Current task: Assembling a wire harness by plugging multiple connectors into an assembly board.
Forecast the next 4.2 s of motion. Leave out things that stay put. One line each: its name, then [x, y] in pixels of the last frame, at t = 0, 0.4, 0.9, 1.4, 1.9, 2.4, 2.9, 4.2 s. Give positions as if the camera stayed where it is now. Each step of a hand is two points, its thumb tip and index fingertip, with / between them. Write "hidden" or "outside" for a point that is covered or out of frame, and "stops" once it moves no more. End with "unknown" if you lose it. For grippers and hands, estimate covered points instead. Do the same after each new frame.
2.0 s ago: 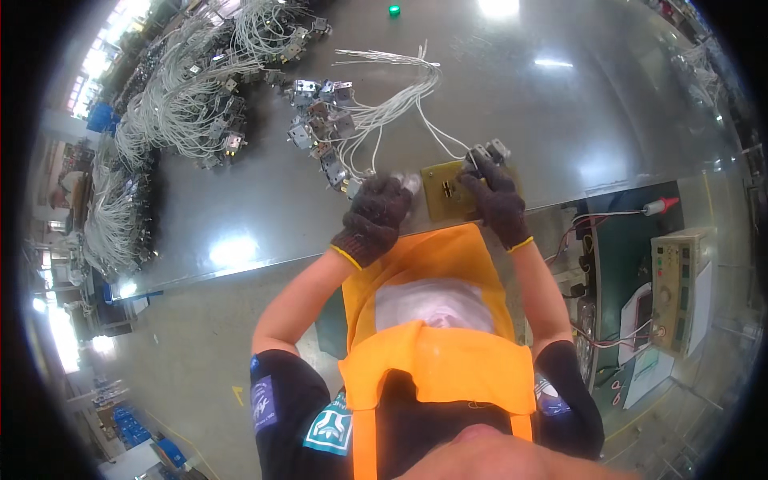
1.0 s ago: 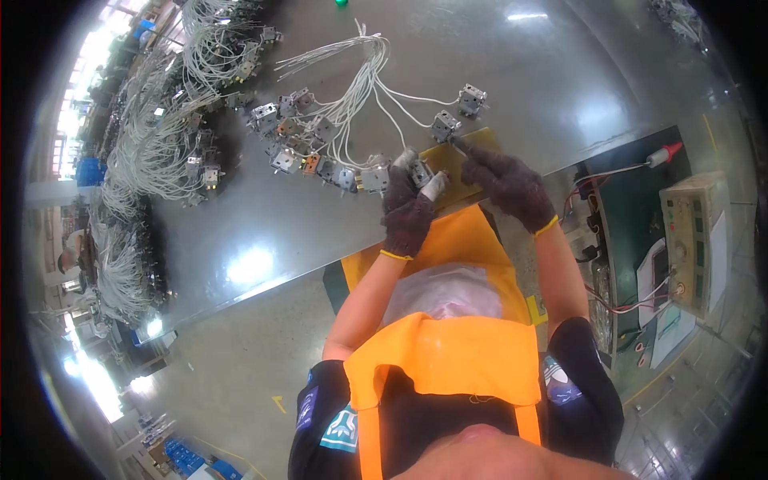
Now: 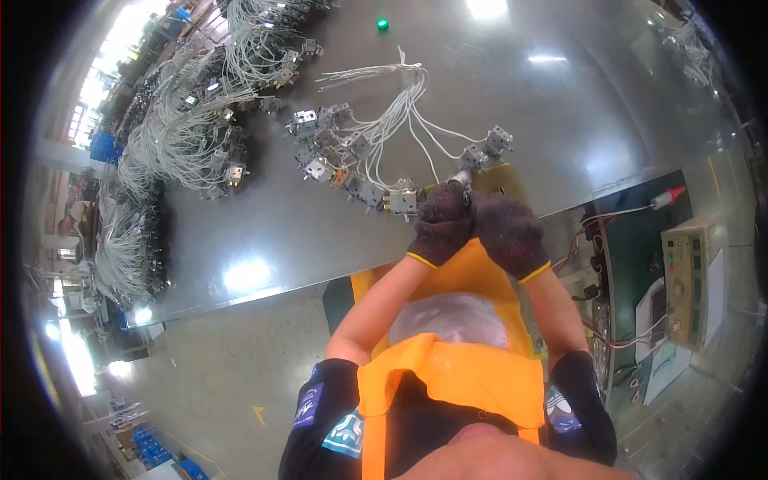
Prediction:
white wire harness with metal connectors: [389, 122] [397, 114] [404, 114] [410, 134] [408, 137] [403, 140] [405, 133] [369, 123]
small yellow-handled screwdriver: [448, 216] [435, 230] [477, 175] [532, 160] [482, 200] hidden hidden [434, 176]
left hand: [478, 202]/[468, 184] [425, 172]/[403, 134] [425, 151]/[424, 131] [441, 193]/[434, 166] [471, 203]/[449, 175] [475, 205]/[467, 189] [481, 199]/[472, 184] [390, 216]/[397, 192]
right hand: [483, 217]/[481, 207] [449, 240]/[445, 220] [470, 187]/[465, 178] [524, 168]/[517, 153] [490, 217]/[485, 194] [482, 218]/[478, 208] [481, 218]/[480, 211] [428, 178]/[436, 148]

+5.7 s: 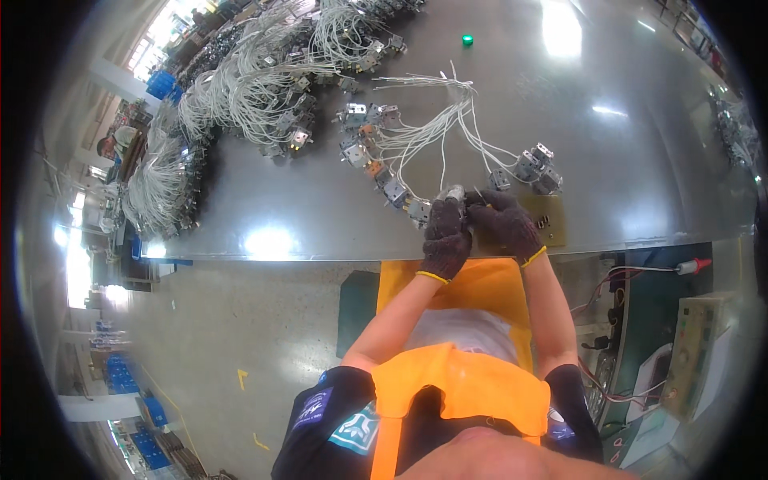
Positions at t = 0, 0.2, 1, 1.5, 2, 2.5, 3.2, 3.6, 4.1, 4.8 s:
white wire harness with metal connectors: [437, 127] [436, 124] [450, 132] [454, 132] [459, 132] [449, 132] [454, 129] [471, 128] [466, 133] [471, 126]
small yellow-handled screwdriver: [482, 198] [505, 187] [519, 218] [510, 219] [500, 221] [478, 218] hidden hidden hidden [491, 232]
left hand: [467, 219]/[457, 188] [468, 215]/[459, 186] [509, 223]/[507, 194] [519, 228]/[517, 206] [463, 223]/[469, 200] [476, 238]/[474, 215] [485, 227]/[481, 194] [509, 222]/[498, 191] [516, 235]/[514, 206] [465, 207]/[477, 181]
right hand: [473, 210]/[468, 197] [498, 194]/[498, 181] [523, 228]/[520, 212] [519, 235]/[520, 230] [489, 240]/[488, 228] [474, 230]/[471, 224] [517, 226]/[520, 200] [536, 227]/[530, 222] [519, 234]/[520, 228] [488, 249]/[486, 231]

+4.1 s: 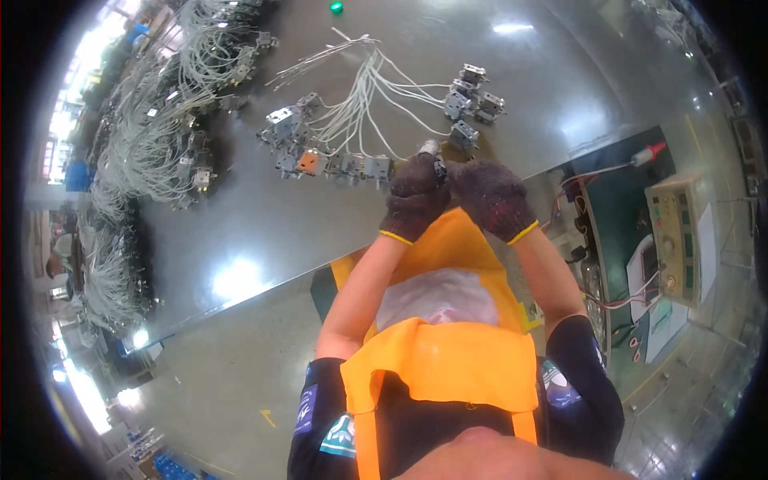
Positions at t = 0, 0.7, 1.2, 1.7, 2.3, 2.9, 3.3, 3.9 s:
white wire harness with metal connectors: [360, 102] [363, 93] [372, 100] [372, 96] [394, 100] [382, 109] stops
small yellow-handled screwdriver: hidden [422, 192] [485, 117] hidden hidden [459, 173] [446, 174] hidden
left hand: [450, 184]/[438, 156] [386, 176]/[389, 145] [409, 165]/[400, 148] [406, 137]/[396, 121] [441, 178]/[425, 149] [445, 178]/[426, 147] [443, 183]/[424, 153] [445, 182]/[436, 151]
right hand: [452, 185]/[452, 177] [426, 211]/[417, 192] [466, 134]/[465, 121] [452, 150]/[466, 123] [521, 140]/[523, 117] [466, 188]/[459, 167] [457, 185]/[448, 169] [452, 189]/[449, 174]

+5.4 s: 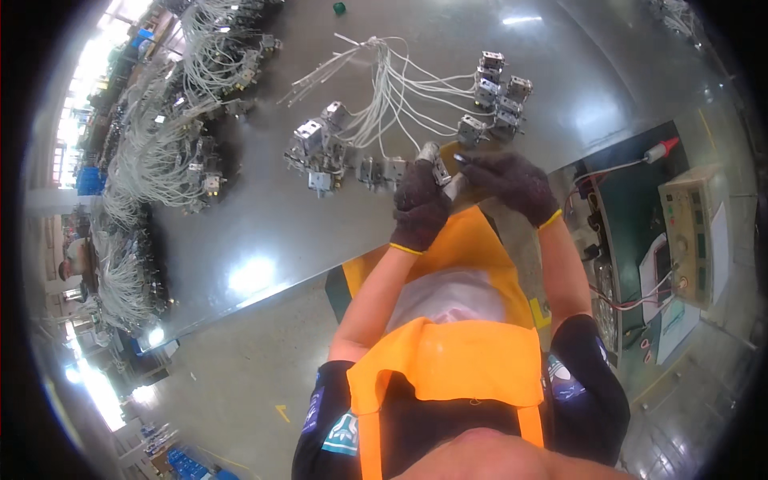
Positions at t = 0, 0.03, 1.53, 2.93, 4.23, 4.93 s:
small yellow-handled screwdriver: [463, 161] [459, 167] [448, 154] [463, 172] [420, 209] [462, 150]
left hand: [454, 181]/[433, 150] [453, 182]/[433, 151] [438, 165]/[423, 127] [454, 178]/[433, 148] [406, 187]/[408, 162] [421, 176]/[404, 146]
right hand: [469, 178]/[460, 160] [468, 185]/[460, 167] [433, 167]/[444, 127] [467, 187]/[457, 162] [426, 216]/[416, 196] [460, 161]/[454, 136]

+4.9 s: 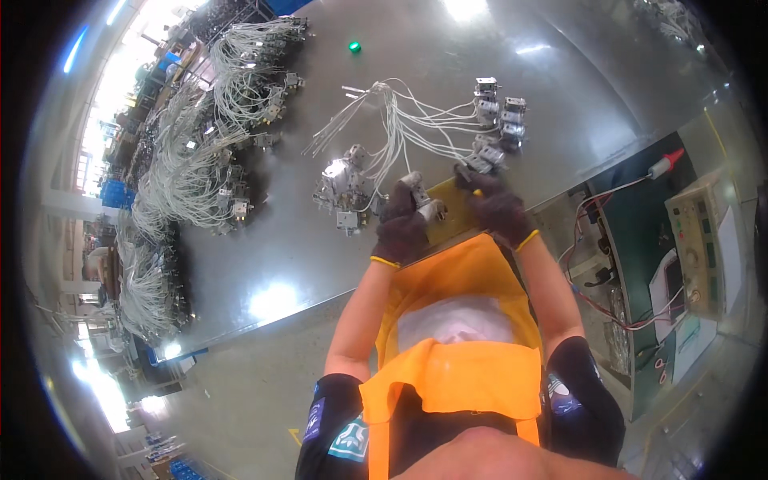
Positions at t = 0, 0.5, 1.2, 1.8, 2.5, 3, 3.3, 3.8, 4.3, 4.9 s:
small yellow-handled screwdriver: [468, 181] [469, 186] [452, 213] [438, 232] [441, 195] hidden hidden hidden [461, 208] [456, 204]
left hand: [430, 207]/[415, 179] [441, 207]/[426, 184] [462, 211]/[452, 184] [386, 244]/[380, 216] [363, 214]/[355, 205] [410, 218]/[382, 182] [453, 209]/[425, 170] [443, 205]/[426, 182] [463, 204]/[454, 185] [462, 205]/[456, 193]
right hand: [466, 191]/[460, 167] [476, 193]/[464, 181] [466, 221]/[465, 212] [435, 244]/[423, 219] [438, 209]/[434, 176] [434, 207]/[425, 187] [451, 204]/[438, 195] [462, 189]/[453, 171] [469, 219]/[458, 200] [468, 216]/[467, 206]

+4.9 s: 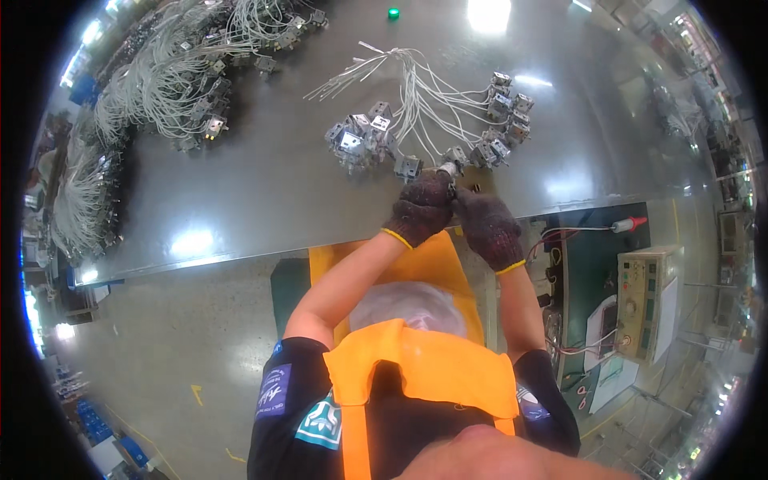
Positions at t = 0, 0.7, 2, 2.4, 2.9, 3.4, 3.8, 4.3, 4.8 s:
white wire harness with metal connectors: [418, 98] [417, 95] [402, 111] [408, 118] [410, 113] [423, 108] [408, 106] [410, 108] [405, 116]
small yellow-handled screwdriver: [449, 193] [442, 188] [458, 196] hidden hidden hidden [408, 177] [434, 184] hidden
left hand: [453, 196]/[450, 183] [428, 182]/[427, 151] [441, 199]/[435, 174] [445, 200]/[442, 177] [451, 206]/[445, 183] [435, 180]/[433, 141] [383, 173]/[396, 143] [434, 169]/[410, 133] [433, 192]/[420, 157]
right hand: [457, 207]/[457, 198] [434, 191]/[443, 163] [459, 208]/[456, 187] [451, 210]/[453, 205] [453, 208]/[451, 203] [411, 230]/[404, 218] [402, 182]/[417, 155] [424, 193]/[421, 170] [461, 190]/[455, 172]

